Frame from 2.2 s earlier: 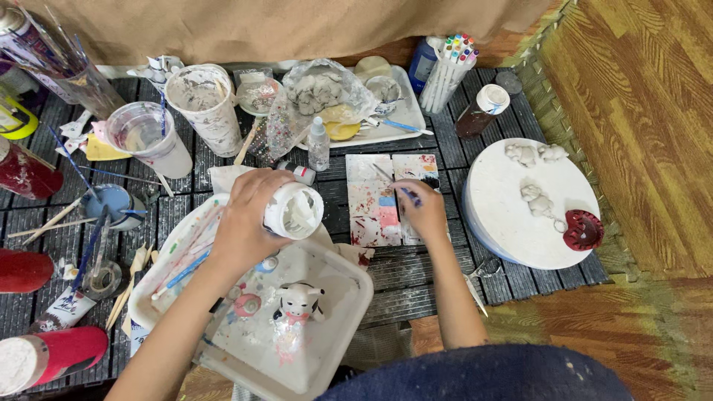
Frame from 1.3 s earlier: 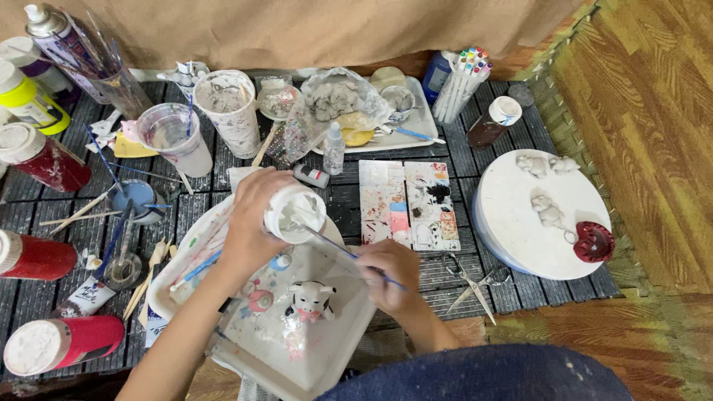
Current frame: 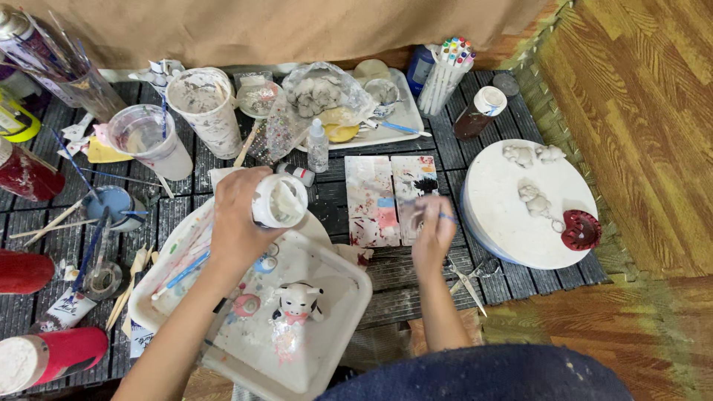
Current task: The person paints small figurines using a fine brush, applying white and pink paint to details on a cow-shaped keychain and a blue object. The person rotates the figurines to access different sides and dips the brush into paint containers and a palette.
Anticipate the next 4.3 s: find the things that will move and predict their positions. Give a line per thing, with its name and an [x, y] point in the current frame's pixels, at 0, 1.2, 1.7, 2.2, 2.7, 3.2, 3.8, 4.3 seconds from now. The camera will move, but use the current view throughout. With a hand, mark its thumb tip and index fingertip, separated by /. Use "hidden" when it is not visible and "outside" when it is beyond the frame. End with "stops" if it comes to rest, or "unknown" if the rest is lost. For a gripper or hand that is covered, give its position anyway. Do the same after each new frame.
white paint jar: [277, 203] [279, 207] [278, 209] [333, 206] [348, 198] [349, 193] [344, 183] [318, 190]
black jar lid: [326, 215] [326, 215] [345, 201] [354, 195] [369, 186] [365, 180] [364, 172] [318, 182]
fine blue-handled paintbrush: [432, 212] [345, 177] [366, 169] [394, 157] hidden hidden [391, 156] [378, 144]
left hand: [288, 224]/[269, 176] [288, 234]/[273, 178] [289, 238]/[273, 180] [340, 230]/[331, 175] [348, 219]/[346, 171] [357, 216]/[348, 165] [359, 210]/[343, 155] [334, 206]/[308, 155]
right hand: [431, 201]/[418, 205] [345, 228]/[347, 202] [339, 221]/[362, 195] [345, 201]/[360, 192] [363, 179]/[370, 177] [354, 182]/[380, 174] [352, 163]/[374, 167] [361, 186]/[352, 187]

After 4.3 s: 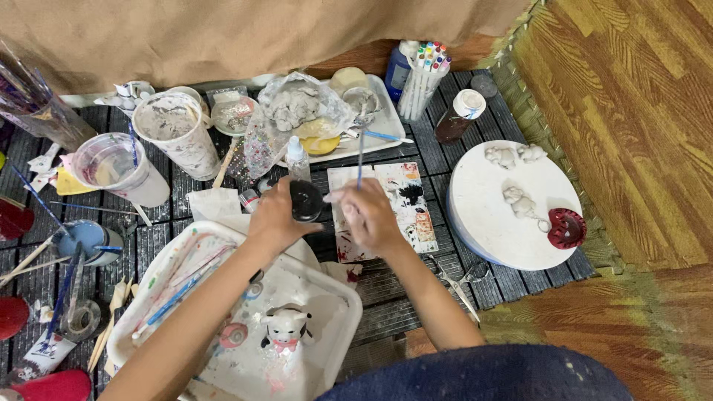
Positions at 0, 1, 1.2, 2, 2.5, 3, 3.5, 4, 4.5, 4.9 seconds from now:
fine blue-handled paintbrush: [361, 159] [273, 147] [306, 156] [341, 132] stops
small clear spray bottle: [296, 159] [327, 140] [411, 128] [358, 177] [357, 176] [357, 178] [358, 178] [365, 174] [353, 181] [357, 182]
left hand: [322, 222]/[292, 173] [267, 162]/[264, 151] [298, 169]/[297, 160] [301, 156]/[302, 157] stops
right hand: [346, 203]/[338, 204] [316, 151]/[327, 130] [395, 146]/[427, 96] [366, 189]/[347, 157] [362, 192]/[345, 157] [362, 192]/[345, 160] [361, 195]/[347, 160] [358, 183]/[360, 148] [349, 192]/[352, 157] [350, 190]/[358, 160]

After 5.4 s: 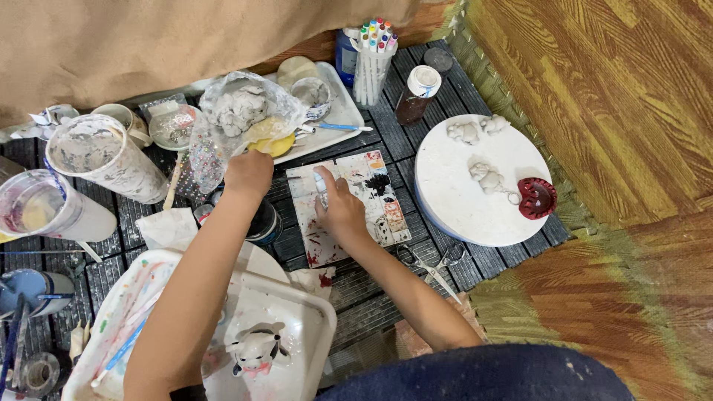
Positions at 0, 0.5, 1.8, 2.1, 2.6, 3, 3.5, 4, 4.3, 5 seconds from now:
fine blue-handled paintbrush: [299, 137] [280, 150] [338, 196] [339, 195] [337, 197] [377, 184] [334, 310] [336, 300] [331, 322] [321, 343]
small clear spray bottle: [322, 189] [393, 113] [402, 127] stops
pink keychain figurine: [209, 364] [209, 364] [209, 364] [209, 364] [209, 364] [209, 364] [209, 364] [214, 372] [245, 374] [237, 367]
left hand: [259, 170]/[260, 172] [271, 163]/[268, 157] [158, 386]/[144, 370] outside/[187, 397] outside outside/[196, 395] [225, 386]/[197, 352] [225, 387]/[196, 357] [250, 391]/[229, 362] [250, 377]/[220, 360]
right hand: [317, 197]/[319, 162] [384, 117]/[404, 91] [343, 193]/[332, 193] [346, 198]/[339, 192] [345, 200]/[339, 195] [400, 193]/[388, 184] [352, 304]/[352, 299] [352, 299]/[346, 299] [335, 317]/[329, 316] [302, 350]/[304, 338]

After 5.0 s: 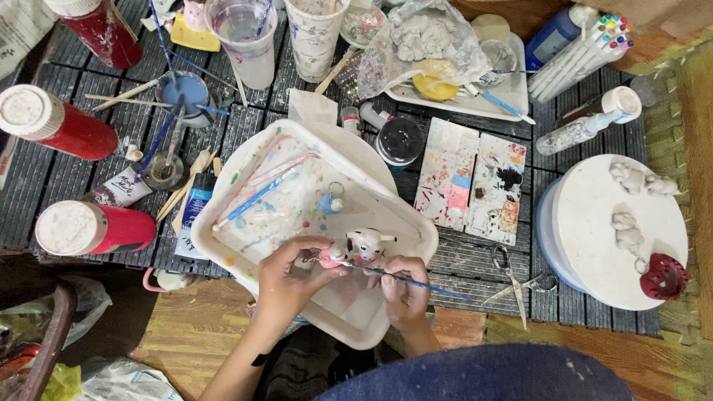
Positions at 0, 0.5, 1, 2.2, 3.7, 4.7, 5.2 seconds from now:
fine blue-handled paintbrush: [405, 281] [406, 281] [406, 278] [410, 283] [413, 284] [415, 285] [439, 275]
right hand: [385, 276]/[391, 267] [383, 276]/[391, 267] [388, 273]/[394, 263] [390, 278]/[400, 269] [387, 276]/[400, 264] [394, 278]/[405, 270] [431, 270]/[427, 264]

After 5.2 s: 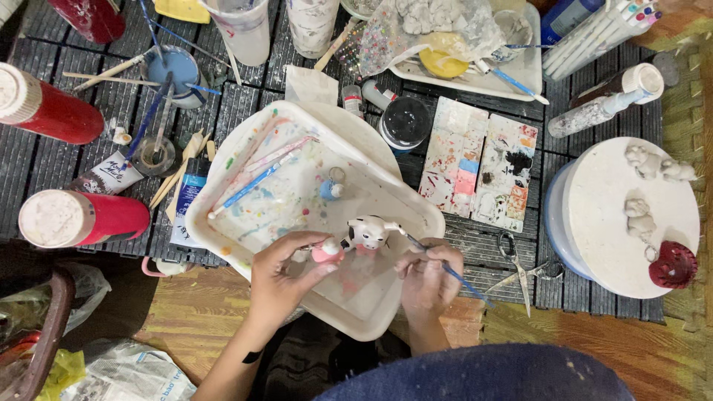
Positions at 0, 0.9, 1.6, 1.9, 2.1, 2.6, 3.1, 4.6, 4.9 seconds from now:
fine blue-handled paintbrush: [444, 266] [427, 276] [407, 276] [413, 274] [409, 280] [414, 277] [412, 277] [417, 277] [415, 284]
left hand: [333, 267]/[322, 236] [322, 276]/[315, 237] [322, 281]/[312, 243] [319, 279]/[312, 241] [321, 279]/[314, 241] [323, 279]/[314, 240] [325, 278]/[316, 239] [313, 276]/[314, 236] [313, 269]/[312, 239]
right hand: [436, 262]/[432, 255] [393, 268]/[399, 266] [375, 272]/[384, 266] [388, 270]/[397, 266] [379, 275]/[388, 273] [389, 273]/[399, 269] [378, 270]/[388, 268] [395, 268]/[406, 264] [391, 278]/[403, 270]

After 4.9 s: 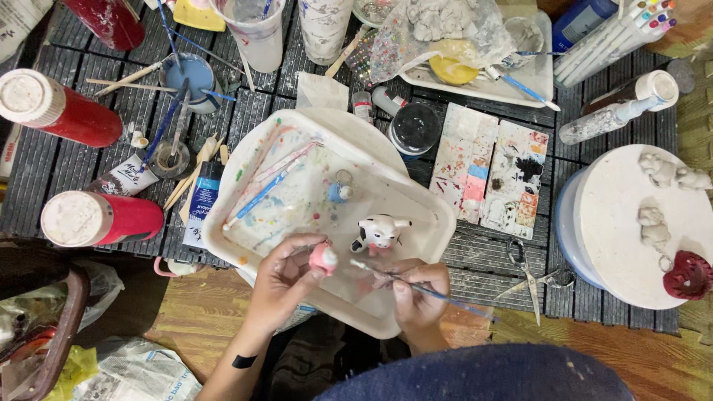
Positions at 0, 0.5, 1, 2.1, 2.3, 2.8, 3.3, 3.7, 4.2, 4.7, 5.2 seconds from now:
fine blue-handled paintbrush: [422, 288] [411, 300] [413, 299] [403, 302] [395, 300] [416, 293] [410, 301] stops
right hand: [399, 282]/[411, 274] [383, 283]/[398, 278] [387, 285]/[402, 281] [375, 285]/[384, 282] [371, 287]/[381, 286] [400, 286]/[406, 279] [392, 288]/[390, 283] [389, 290]/[387, 283] stops

